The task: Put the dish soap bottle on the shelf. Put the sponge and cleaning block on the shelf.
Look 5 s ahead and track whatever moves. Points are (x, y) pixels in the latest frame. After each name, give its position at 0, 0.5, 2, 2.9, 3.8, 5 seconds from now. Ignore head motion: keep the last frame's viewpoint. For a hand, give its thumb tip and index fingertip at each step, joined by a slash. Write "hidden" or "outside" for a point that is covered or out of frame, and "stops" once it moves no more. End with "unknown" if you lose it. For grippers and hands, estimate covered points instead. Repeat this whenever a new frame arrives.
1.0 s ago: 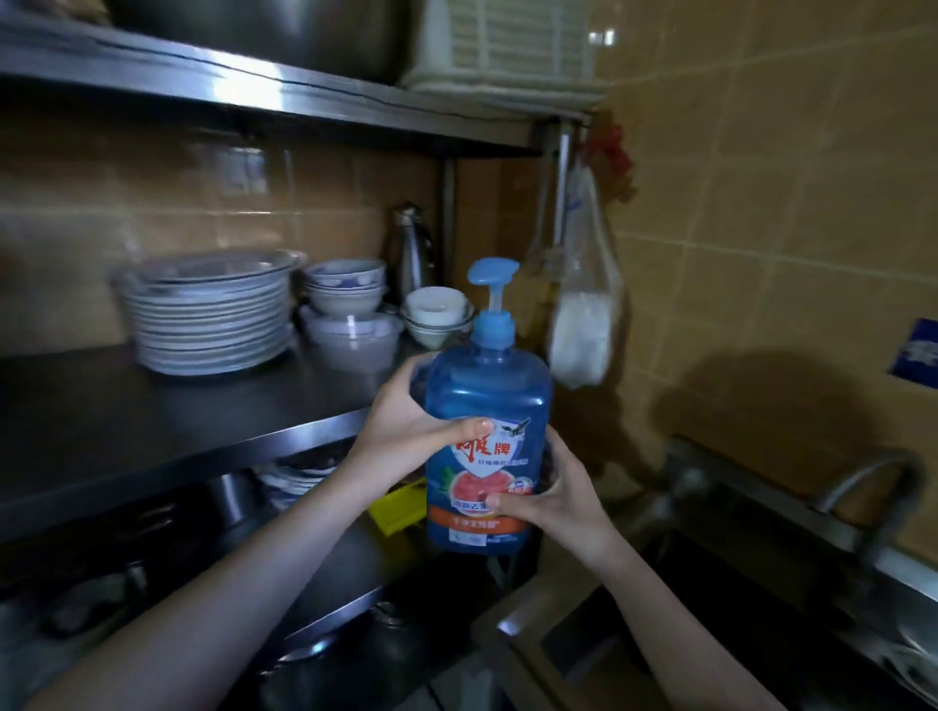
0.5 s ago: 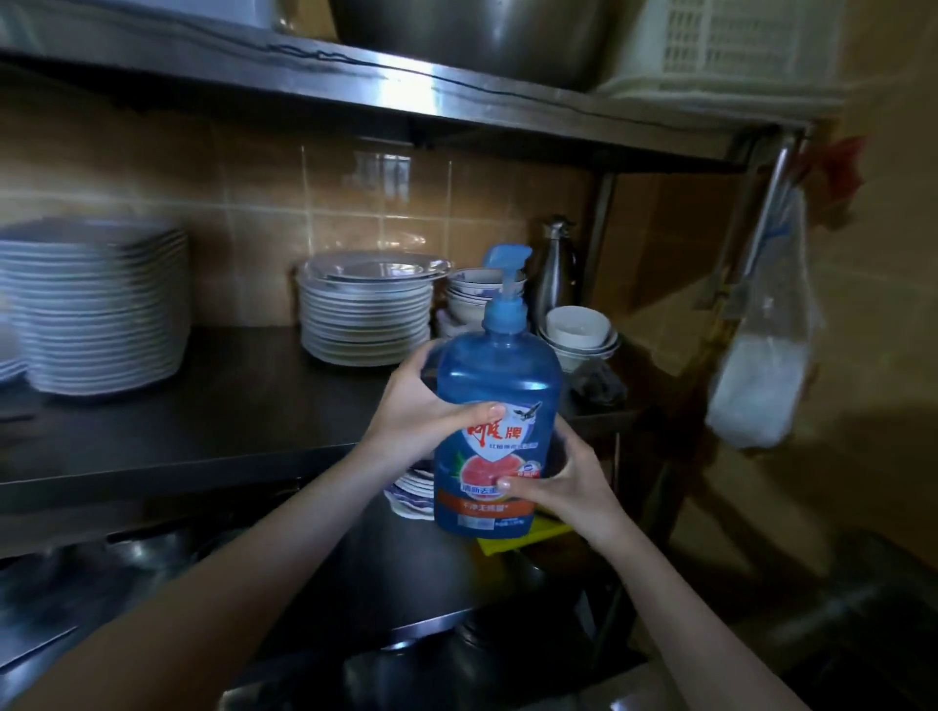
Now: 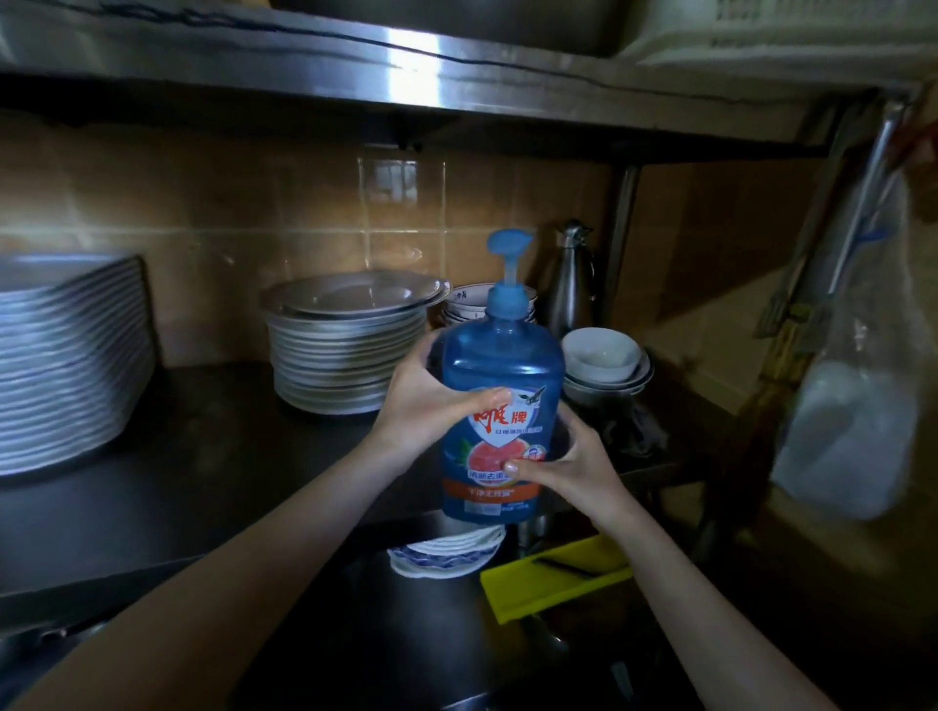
blue dish soap pump bottle: (500, 410) (532, 380) (533, 392) stops
left hand: (507, 399)/(472, 338) (541, 365)/(498, 324) (482, 430)/(450, 375) (753, 666)/(724, 585) outside outside
right hand: (504, 469)/(519, 403) (537, 421)/(544, 372) (581, 483)/(613, 410) outside outside outside

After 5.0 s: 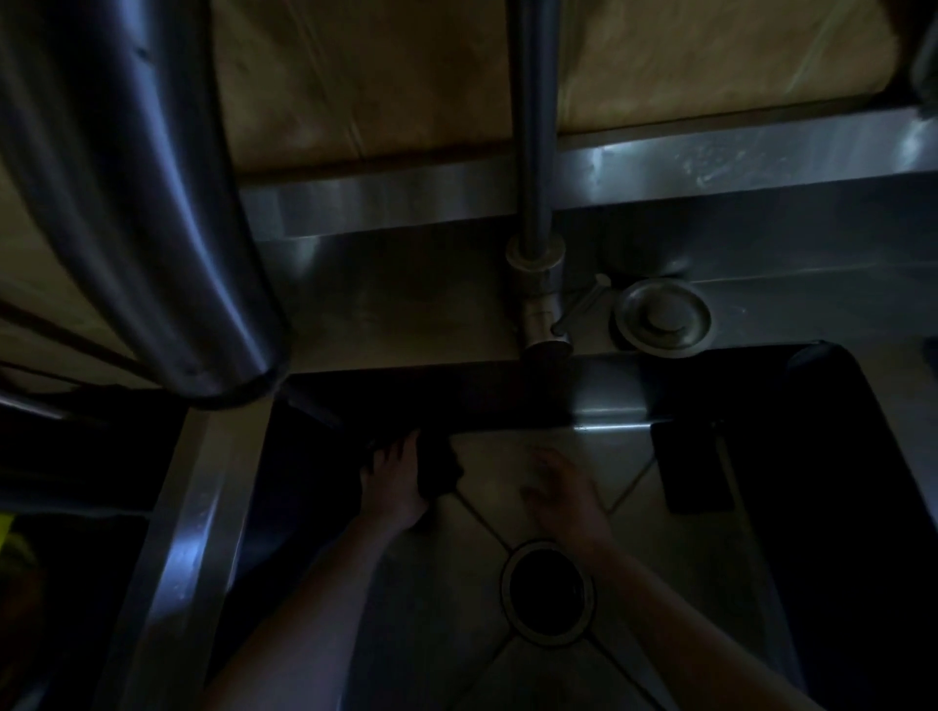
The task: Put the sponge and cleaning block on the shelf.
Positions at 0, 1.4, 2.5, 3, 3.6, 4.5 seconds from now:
steel wool scrubber: (432, 466) (553, 471) outside hidden hidden hidden
dark rectangular scouring sponge: (690, 466) (674, 457) outside hidden hidden hidden
left hand: (432, 494)/(413, 427) (560, 502)/(542, 433) outside unknown
right hand: (526, 497)/(530, 454) (666, 484)/(689, 441) outside unknown

